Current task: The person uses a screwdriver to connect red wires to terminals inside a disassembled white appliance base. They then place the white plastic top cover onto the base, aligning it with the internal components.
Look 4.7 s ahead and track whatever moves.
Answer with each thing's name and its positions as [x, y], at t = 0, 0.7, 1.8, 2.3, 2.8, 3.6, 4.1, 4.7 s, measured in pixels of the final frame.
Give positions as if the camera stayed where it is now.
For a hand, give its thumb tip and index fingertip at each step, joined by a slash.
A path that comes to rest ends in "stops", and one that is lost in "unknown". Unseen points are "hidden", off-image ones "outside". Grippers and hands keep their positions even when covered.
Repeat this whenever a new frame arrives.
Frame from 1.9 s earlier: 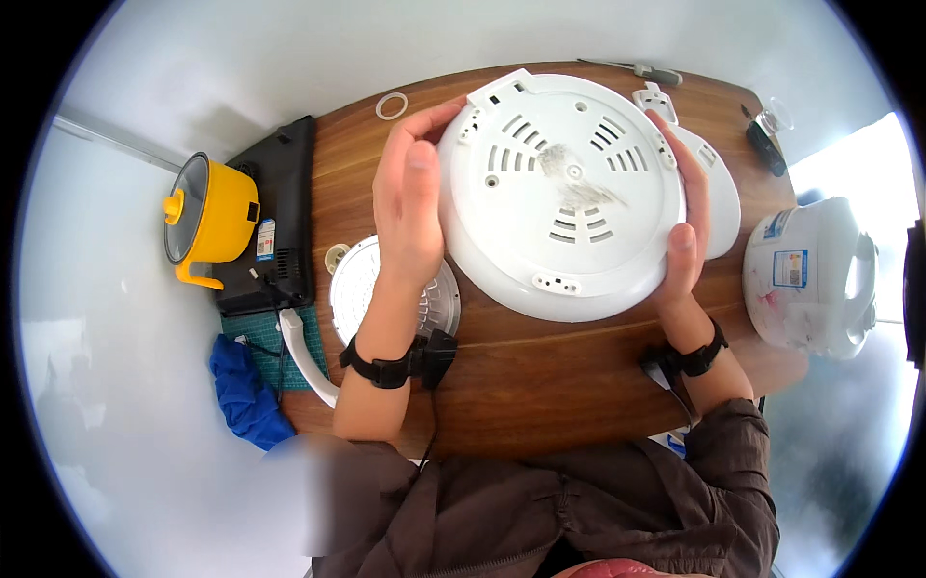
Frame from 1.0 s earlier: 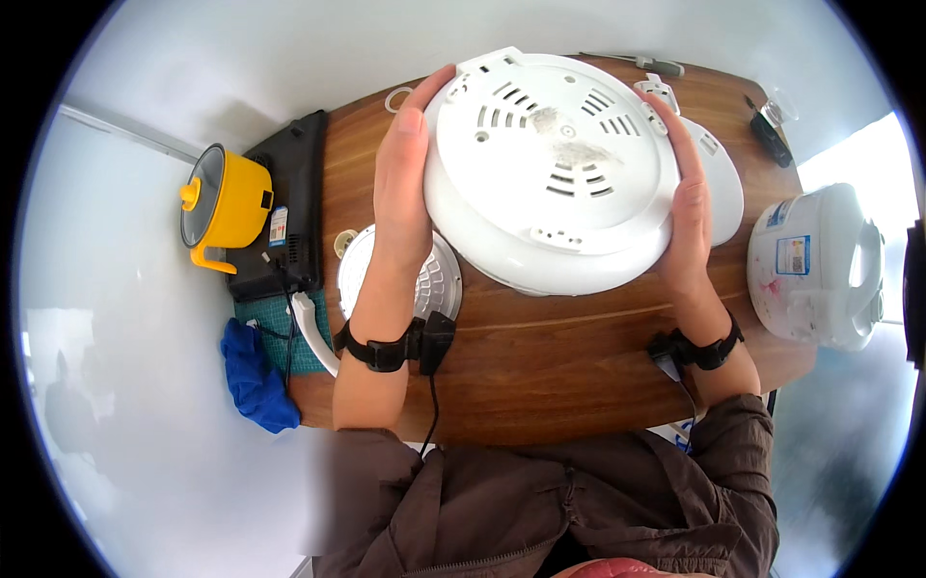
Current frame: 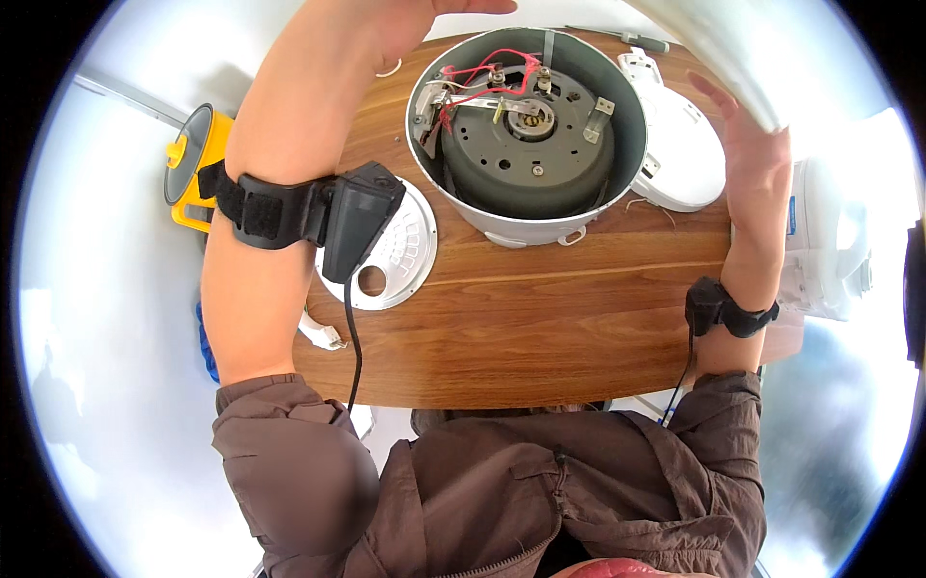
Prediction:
round white vented plastic cover: [731, 51] [719, 74] [505, 68] [522, 103] [535, 114] [545, 97] [540, 95] [541, 83]
right hand: [752, 94]/[730, 52] [751, 111]/[758, 69] [606, 169]/[641, 59] [609, 222]/[623, 127] [597, 249]/[620, 186] [635, 255]/[658, 132] [658, 208]/[641, 87] [662, 145]/[635, 74]

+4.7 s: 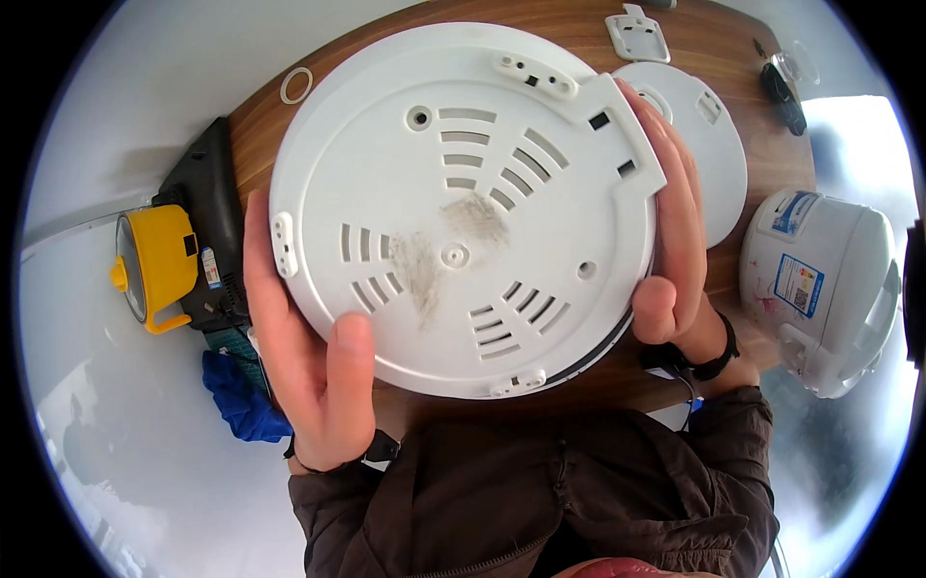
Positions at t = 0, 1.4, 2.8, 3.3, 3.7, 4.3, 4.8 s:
round white vented plastic cover: [460, 220] [483, 233] [475, 232] [474, 236] [473, 242] [480, 263] [482, 258]
left hand: [345, 317]/[258, 202] [294, 244]/[286, 169] [290, 294]/[287, 172] [302, 277]/[291, 172] [311, 243]/[293, 164] [293, 212]/[295, 156] [303, 217]/[309, 148]
right hand: [659, 311]/[634, 110] [647, 207]/[583, 86] [653, 247]/[597, 72] [654, 240]/[589, 74] [666, 171]/[574, 74] [693, 141]/[573, 71] [683, 101]/[574, 62]

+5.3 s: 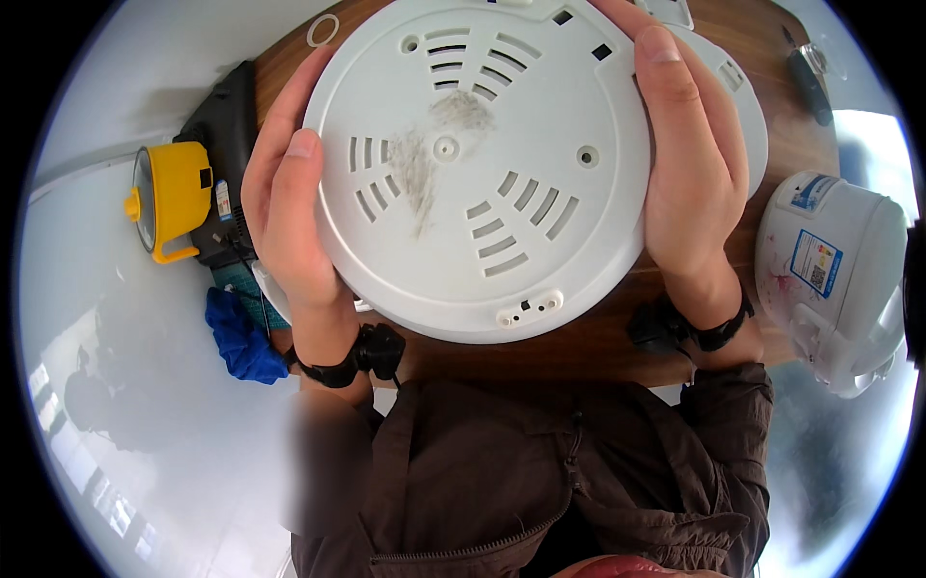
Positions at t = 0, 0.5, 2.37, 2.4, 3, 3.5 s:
round white vented plastic cover: [472, 162] [448, 131] [452, 136] [451, 135] [456, 129] [461, 134]
left hand: [299, 134]/[328, 58] [305, 305]/[269, 153] [362, 344]/[285, 169] [363, 346]/[283, 168] [345, 292]/[282, 166] [297, 254]/[290, 146]
right hand: [668, 13]/outside [664, 54]/outside [646, 44]/outside [644, 44]/outside [629, 66]/outside [634, 66]/outside

